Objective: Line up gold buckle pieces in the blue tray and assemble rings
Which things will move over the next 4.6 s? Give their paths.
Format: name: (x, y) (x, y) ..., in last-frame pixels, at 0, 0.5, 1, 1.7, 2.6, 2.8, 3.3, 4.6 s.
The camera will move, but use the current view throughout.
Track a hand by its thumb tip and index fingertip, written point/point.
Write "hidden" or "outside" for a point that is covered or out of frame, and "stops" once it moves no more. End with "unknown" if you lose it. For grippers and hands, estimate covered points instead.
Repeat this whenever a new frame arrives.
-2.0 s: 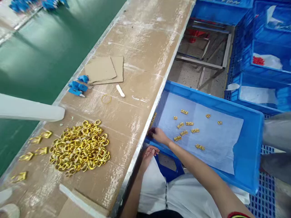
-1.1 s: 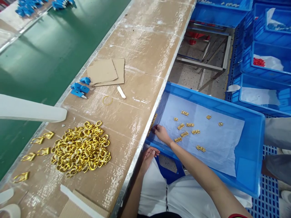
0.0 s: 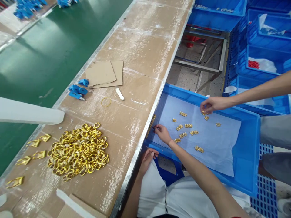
gold buckle piece: (204, 113) (204, 113) (204, 113) (204, 113) (204, 113) (204, 113) (175, 110) (160, 109)
right hand: (154, 128)/(152, 129) (178, 143)/(174, 143) (163, 114)/(159, 115) (158, 113)/(154, 111) (157, 114)/(155, 110) (157, 113)/(154, 110) (178, 112)/(172, 110) (161, 110)/(156, 108)

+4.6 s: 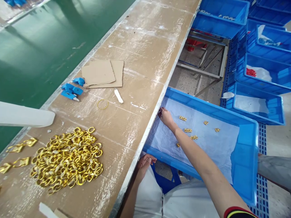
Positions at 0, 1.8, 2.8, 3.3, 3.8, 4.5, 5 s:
gold buckle stack: (183, 119) (183, 119) (183, 119) (180, 115) (162, 105) hidden hidden

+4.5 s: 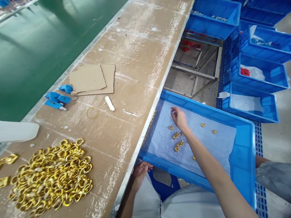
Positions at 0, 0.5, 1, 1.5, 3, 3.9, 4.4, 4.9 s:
gold buckle stack: (176, 136) (176, 136) (176, 136) (176, 136) (175, 131) (161, 104) stops
right hand: (171, 114)/(168, 109) (169, 126)/(167, 123) (161, 109)/(157, 105) (160, 108)/(155, 106) (174, 132)/(173, 126) (162, 108)/(159, 100) (163, 106)/(160, 99) (160, 106)/(158, 99)

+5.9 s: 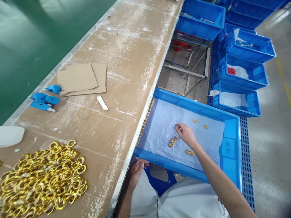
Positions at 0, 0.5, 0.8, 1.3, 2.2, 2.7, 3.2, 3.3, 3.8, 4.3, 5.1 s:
gold buckle stack: (175, 140) (172, 127) (161, 108) (156, 100) (156, 100) (156, 99) (157, 98) hidden hidden hidden hidden
gold buckle stack: (171, 145) (171, 145) (171, 145) (171, 145) (171, 145) (171, 145) (171, 145) (171, 145) (172, 142) (154, 142) (141, 144)
left hand: (143, 163)/(147, 164) (144, 165)/(148, 165) (143, 164)/(148, 165) (143, 164)/(147, 167) (143, 163)/(148, 166) (143, 163)/(148, 166) (143, 163)/(148, 166) (143, 162)/(148, 165) (146, 166)/(149, 165) (146, 172)/(149, 170) (144, 170)/(149, 168)
right hand: (175, 127)/(173, 127) (171, 128)/(169, 128) (161, 109)/(159, 107) (159, 102)/(156, 100) (158, 101)/(155, 101) (158, 101)/(154, 100) (157, 101)/(154, 99) (158, 102)/(156, 100) (172, 146)/(170, 140) (157, 142)/(152, 140) (145, 145)/(140, 141)

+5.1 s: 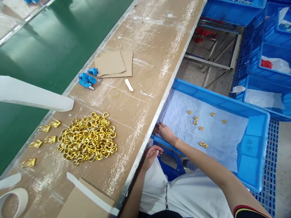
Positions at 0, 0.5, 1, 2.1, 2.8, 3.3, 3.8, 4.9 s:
gold buckle stack: (204, 145) (204, 145) (204, 145) (198, 142) (176, 131) (160, 125) (158, 123) (157, 123)
gold buckle stack: (196, 121) (196, 121) (196, 121) (196, 121) (196, 121) (196, 121) (196, 121) (189, 123)
right hand: (158, 131)/(154, 127) (158, 130)/(153, 127) (158, 131)/(153, 127) (197, 144)/(196, 141) (177, 132)/(175, 128) (162, 126)/(158, 120) (160, 125)/(156, 119) (183, 124)/(182, 118)

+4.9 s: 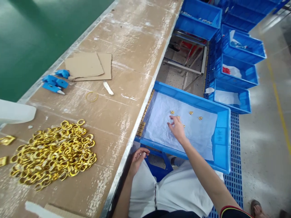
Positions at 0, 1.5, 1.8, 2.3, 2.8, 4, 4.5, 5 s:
gold buckle stack: (173, 123) (165, 119) (163, 119) (165, 120) (153, 117) (146, 119) stops
right hand: (168, 124)/(167, 119) (164, 120)/(166, 118) (162, 119)/(161, 119) (163, 122)/(166, 117) (152, 120)/(150, 114) (148, 122)/(144, 116) stops

